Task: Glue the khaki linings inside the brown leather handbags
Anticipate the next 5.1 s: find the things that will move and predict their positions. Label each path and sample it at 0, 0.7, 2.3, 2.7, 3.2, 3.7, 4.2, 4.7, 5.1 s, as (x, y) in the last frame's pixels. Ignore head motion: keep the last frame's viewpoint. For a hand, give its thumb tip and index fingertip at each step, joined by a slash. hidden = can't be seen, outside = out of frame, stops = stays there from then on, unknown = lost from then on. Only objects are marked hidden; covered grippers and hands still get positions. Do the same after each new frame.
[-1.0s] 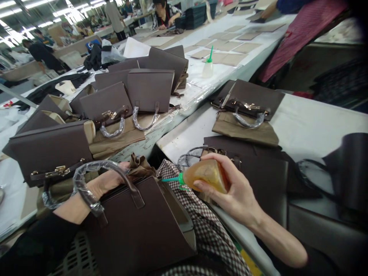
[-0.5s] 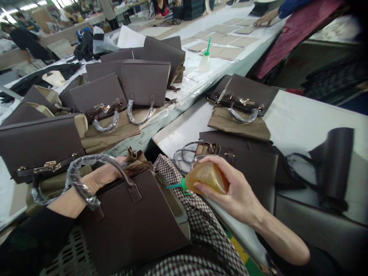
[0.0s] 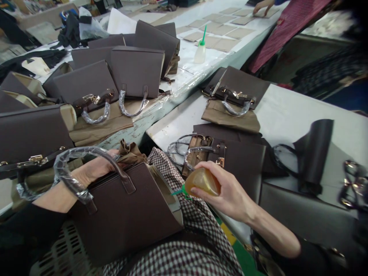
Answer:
brown leather handbag with khaki lining: (127, 210) (129, 215) (136, 197) (137, 199) (130, 211) (131, 214) (133, 212) (134, 211) (133, 208)
amber glue bottle with green nozzle: (201, 183) (206, 188) (194, 172) (196, 174) (197, 185) (198, 187) (197, 189) (199, 215) (202, 203)
right hand: (192, 187)/(195, 170) (198, 192)/(201, 175) (189, 176)/(191, 163) (190, 177)/(194, 164) (192, 184)/(195, 174) (191, 184)/(194, 180) (191, 186)/(193, 183) (194, 209)/(192, 205) (196, 199)/(198, 193)

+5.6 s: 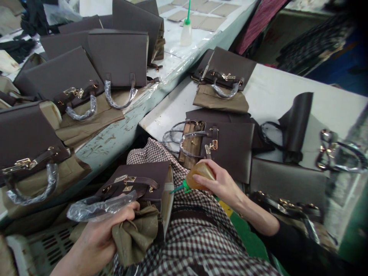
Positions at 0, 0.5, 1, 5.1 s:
brown leather handbag with khaki lining: (135, 195) (137, 195) (136, 193) (130, 223)
amber glue bottle with green nozzle: (200, 176) (201, 171) (202, 169) (208, 239)
left hand: (126, 226)/(135, 220) (129, 225)/(134, 218) (132, 226)/(135, 218) (96, 213)/(95, 190)
right hand: (194, 175)/(196, 167) (195, 168)/(199, 164) (195, 166)/(198, 163) (206, 200)/(179, 232)

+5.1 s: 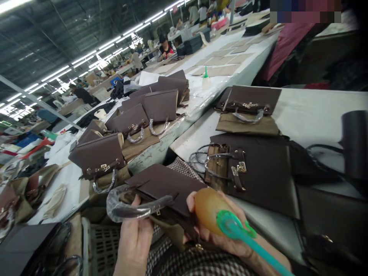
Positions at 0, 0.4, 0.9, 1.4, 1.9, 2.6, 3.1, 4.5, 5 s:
brown leather handbag with khaki lining: (164, 199) (163, 189) (165, 184) (158, 176) (168, 190) (168, 182) (166, 179) (166, 181) (168, 178)
amber glue bottle with green nozzle: (214, 212) (203, 174) (201, 170) (195, 164) (212, 169) (204, 169) (212, 167) (207, 148) (225, 170)
left hand: (144, 193)/(144, 182) (140, 217)/(133, 217) (163, 209)/(169, 188) (142, 177)/(150, 171) (171, 196)/(166, 175) (174, 203)/(172, 172) (162, 175)/(169, 169) (166, 174)/(172, 176) (166, 175)/(173, 171)
right hand: (212, 187)/(194, 205) (200, 163)/(191, 169) (198, 165)/(189, 167) (193, 160)/(184, 164) (213, 160)/(197, 169) (205, 157)/(191, 161) (212, 156)/(196, 159) (211, 137)/(191, 141) (230, 156)/(207, 158)

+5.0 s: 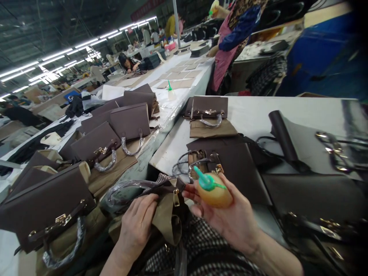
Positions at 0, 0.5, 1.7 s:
brown leather handbag with khaki lining: (155, 219) (153, 225) (128, 273)
amber glue bottle with green nozzle: (214, 191) (189, 186) (174, 212)
left hand: (152, 211)/(159, 203) (161, 218)/(173, 213) unknown
right hand: (214, 174)/(193, 181) (192, 171)/(171, 183) (172, 185)/(155, 219)

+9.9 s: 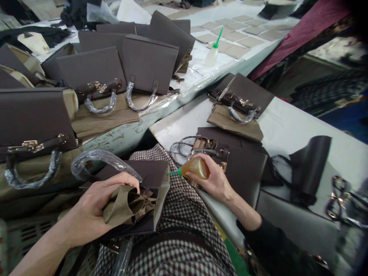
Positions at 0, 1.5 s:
brown leather handbag with khaki lining: (132, 193) (129, 207)
amber glue bottle with green nozzle: (194, 169) (196, 184)
left hand: (135, 209)/(135, 202) (131, 238)/(132, 239)
right hand: (188, 173)/(194, 159) (190, 180)/(193, 178)

